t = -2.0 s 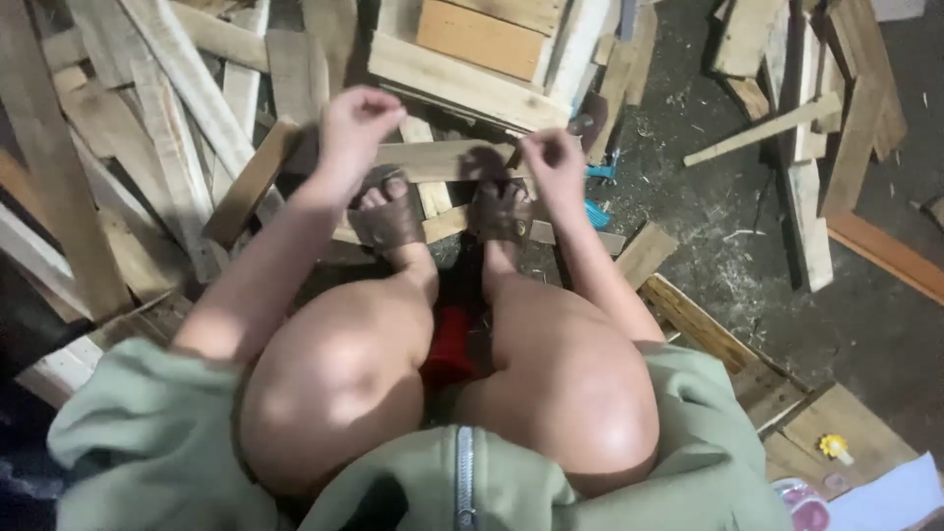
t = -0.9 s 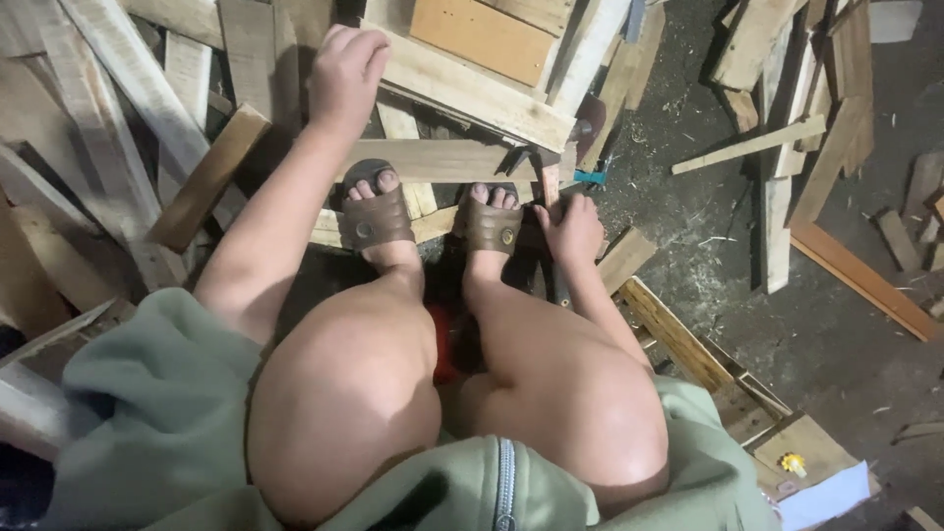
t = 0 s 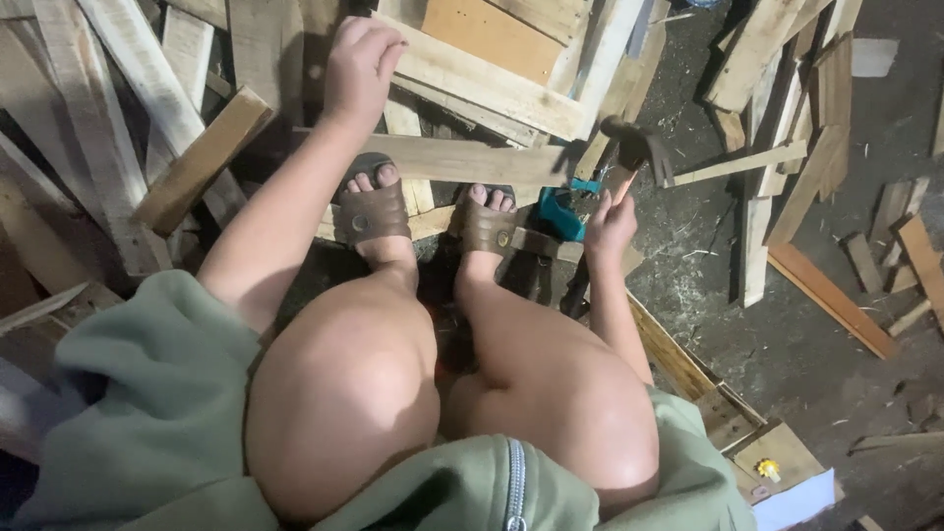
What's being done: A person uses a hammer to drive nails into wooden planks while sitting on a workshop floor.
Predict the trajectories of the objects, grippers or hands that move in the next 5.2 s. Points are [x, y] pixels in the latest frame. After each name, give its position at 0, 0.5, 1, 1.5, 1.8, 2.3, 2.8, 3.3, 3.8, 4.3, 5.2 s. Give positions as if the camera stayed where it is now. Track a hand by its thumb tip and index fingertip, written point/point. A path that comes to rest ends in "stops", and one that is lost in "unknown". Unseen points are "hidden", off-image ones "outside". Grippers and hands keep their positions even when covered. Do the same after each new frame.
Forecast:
claw hammer with wooden handle: [619, 183] [612, 175] [601, 180] [623, 175] [537, 124] [471, 86] [468, 89] [472, 90] [479, 92] [478, 92] [488, 85]
pale wooden plank: [481, 81] [485, 78] [480, 83] [470, 83] [461, 79] [467, 81] [479, 85] [479, 84] [485, 87] [486, 86] [473, 78]
left hand: [401, 49]/[400, 43] [401, 44]/[400, 42] [404, 45]/[399, 40] [396, 48]/[389, 44] [398, 44]/[391, 44] [390, 39]/[394, 26] [399, 39]/[400, 31] [393, 40]/[397, 33] [399, 43]/[404, 33] [384, 29]/[404, 29] [387, 29]/[397, 24]
right hand: [606, 195]/[608, 203] [595, 190]/[594, 200] [586, 200]/[585, 208] [604, 190]/[602, 195] [529, 153]/[537, 146] [468, 112]/[482, 113] [467, 115]/[482, 117] [470, 118]/[487, 121] [477, 114]/[486, 117] [476, 119]/[487, 119] [479, 112]/[488, 110]

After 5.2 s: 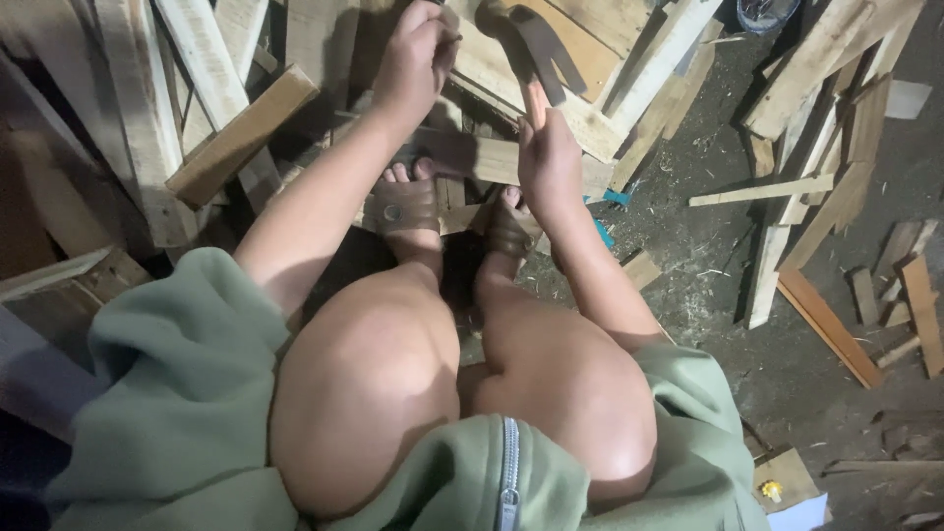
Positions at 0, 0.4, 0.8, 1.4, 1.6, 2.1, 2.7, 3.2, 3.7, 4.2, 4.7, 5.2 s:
claw hammer with wooden handle: [537, 100] [538, 110] [528, 112] [540, 117] [542, 117] [540, 122] [545, 125] [615, 149] [626, 167] [583, 164] [598, 171] [622, 166]
pale wooden plank: [524, 91] [518, 91] [515, 95] [530, 99] [530, 99] [519, 88] [516, 90] [527, 109] [522, 104] [520, 114] [512, 123] [507, 122]
left hand: [444, 32]/[456, 28] [425, 48]/outside [419, 49]/[429, 61] [445, 64]/[450, 83] [454, 72]/[447, 89] [429, 55]/[430, 73] [430, 59]/[433, 82] [454, 66]/[455, 88] [503, 36]/[498, 48] [517, 23]/[516, 39] [486, 167]/[472, 158] [496, 181]/[476, 175]
right hand: [524, 126]/[535, 125] [525, 138]/[535, 132] [519, 139]/[533, 104] [526, 141]/[533, 134] [528, 141]/[534, 141] [527, 144]/[533, 136] [531, 147]/[537, 132] [597, 167]/[598, 162] [607, 183]/[599, 189] [566, 174]/[572, 193] [583, 179]/[580, 195] [600, 175]/[601, 186]

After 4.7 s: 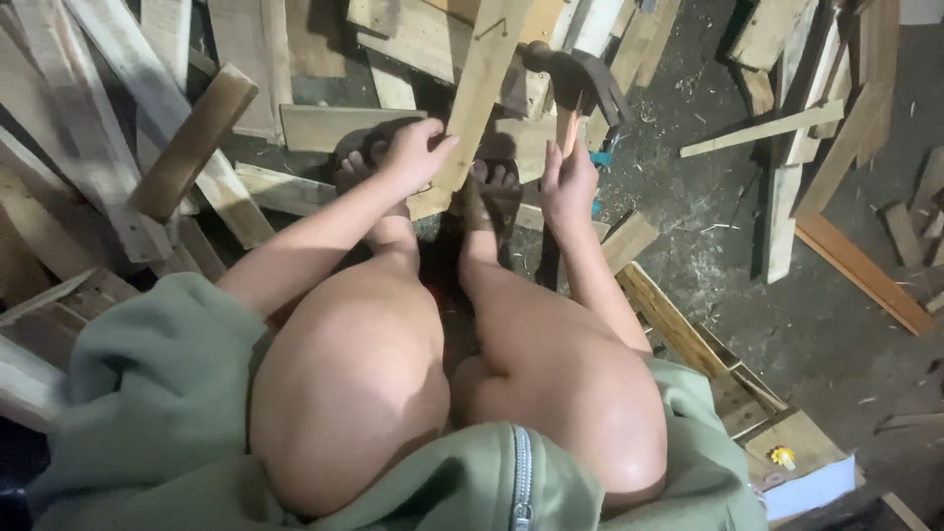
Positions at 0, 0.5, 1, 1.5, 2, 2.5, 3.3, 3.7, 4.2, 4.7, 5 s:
claw hammer with wooden handle: [569, 130] [589, 120] [568, 72] [576, 66] [601, 88] [615, 85] [578, 97] [566, 114] [526, 89] [490, 66] [491, 57]
pale wooden plank: [476, 91] [464, 90] [468, 87] [471, 89] [469, 87] [475, 91] [432, 66] [434, 96] [470, 97] [439, 66] [448, 60]
left hand: [457, 141]/[444, 135] [463, 154]/[444, 151] [440, 149]/[437, 144] [444, 151]/[439, 147] [454, 144]/[438, 135] [463, 151]/[438, 139] [430, 145]/[404, 126] [432, 152]/[438, 154] [480, 195]/[481, 177] [481, 161]/[486, 156] [442, 78]/[436, 75]
right hand: [554, 141]/[554, 158] [568, 134]/[571, 145] [555, 103]/[564, 110] [568, 110]/[573, 105] [580, 104]/[599, 78] [588, 103]/[618, 73] [565, 116]/[574, 126] [521, 132]/[547, 137] [467, 138]/[512, 84] [461, 125]/[488, 82] [474, 111]/[487, 66]

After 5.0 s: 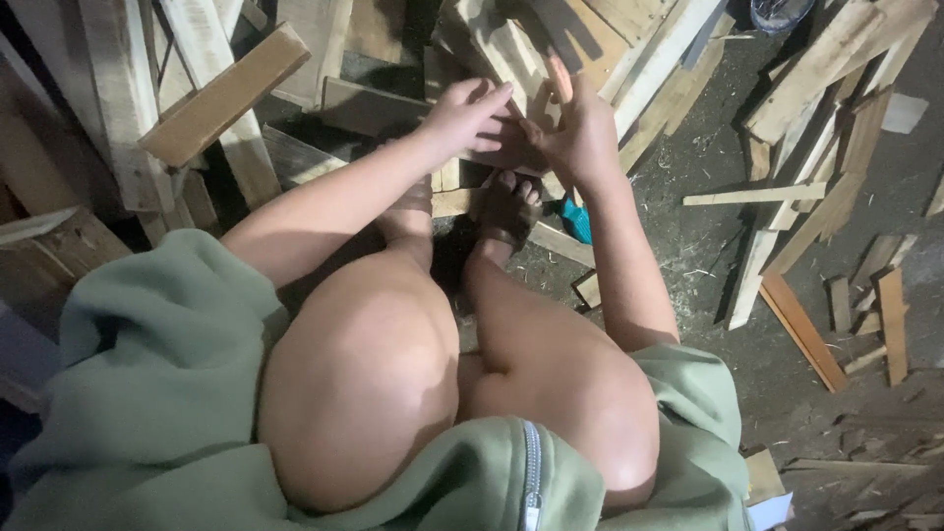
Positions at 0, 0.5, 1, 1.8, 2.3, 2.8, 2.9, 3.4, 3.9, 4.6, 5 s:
claw hammer with wooden handle: [562, 80] [589, 80] [561, 88] [570, 78] [534, 86] [589, 93] [584, 94] [568, 99] [574, 79] [582, 75] [571, 79]
pale wooden plank: [516, 71] [522, 73] [527, 75] [526, 62] [558, 95] [527, 60] [526, 60] [522, 69] [529, 79] [530, 72] [517, 69]
left hand: [508, 87]/[492, 81] [504, 72]/[507, 87] [505, 69]/[510, 84] [508, 67]/[507, 83] [507, 70]/[506, 94] [506, 67]/[511, 89] [506, 67]/[511, 87] [457, 49]/[427, 56] [475, 18]/[457, 19] [483, 34]/outside [449, 50]/outside
right hand: [531, 126]/[557, 87] [572, 98]/[589, 105] [546, 112]/[555, 113] [545, 102]/[548, 89] [525, 111]/[537, 117] [566, 108]/[574, 123] [558, 111]/[573, 117] [545, 116]/[563, 127] [556, 95]/[561, 109] [561, 91]/[562, 103] [553, 100]/[558, 106]

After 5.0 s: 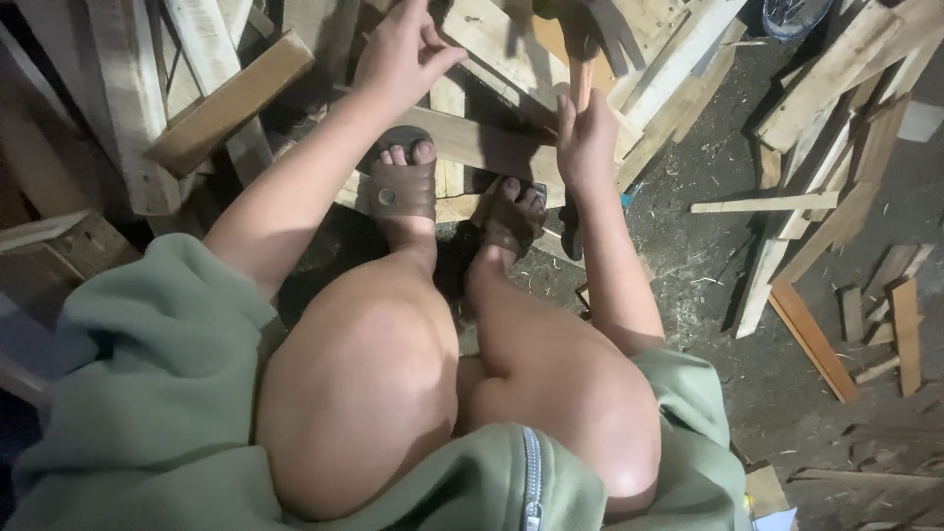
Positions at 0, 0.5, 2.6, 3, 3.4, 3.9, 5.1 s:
claw hammer with wooden handle: [583, 81] [589, 98] [632, 157] [642, 160] [618, 159] [608, 153] [617, 148]
pale wooden plank: [528, 71] [532, 65] [525, 70] [594, 45] [602, 47] [612, 44] [614, 42]
left hand: [460, 50]/outside [520, 111]/[513, 128] outside [514, 63]/[501, 76] [514, 66]/[495, 97] [518, 66]/[505, 94] [512, 67]/[505, 95]
right hand: [564, 102]/[569, 108] [564, 110]/[565, 112] [615, 162]/[604, 167] [623, 162]/[618, 167] [600, 175]/[605, 164] [590, 168]/[599, 149] [598, 165]/[609, 140]

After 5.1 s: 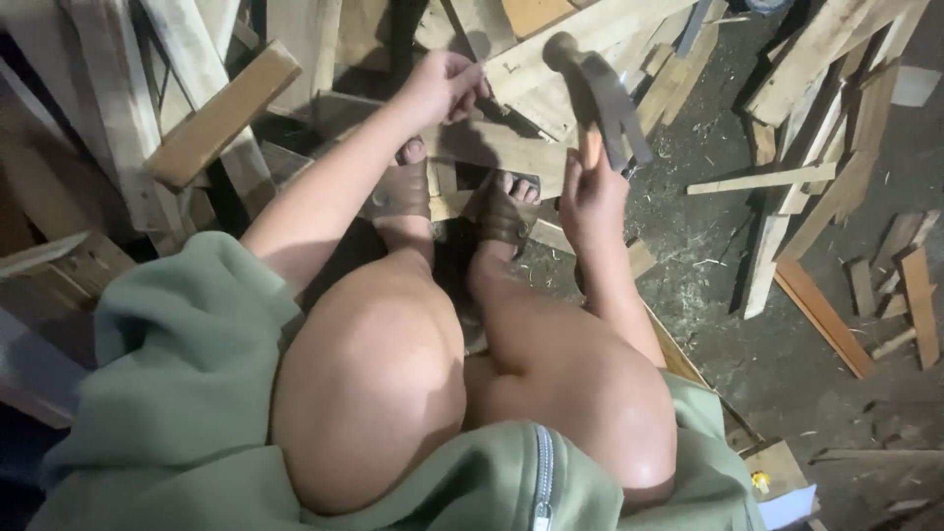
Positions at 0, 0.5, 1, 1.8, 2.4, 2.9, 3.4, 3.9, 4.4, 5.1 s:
claw hammer with wooden handle: [593, 140] [577, 123] [581, 131] [565, 123] [593, 127] [588, 140] [573, 133] [561, 130] [553, 125] [573, 126]
pale wooden plank: [583, 35] [591, 35] [594, 35] [588, 37] [586, 37] [592, 38] [604, 37] stops
right hand: [576, 159]/[585, 133] [560, 146]/[563, 147] [563, 154]/[565, 155] [561, 148]/[569, 121] [580, 144]/[584, 131] [572, 153]/[573, 149] [559, 154]/[562, 148] [552, 147]/[563, 147] [550, 145]/[559, 125] [560, 147]/[569, 149]

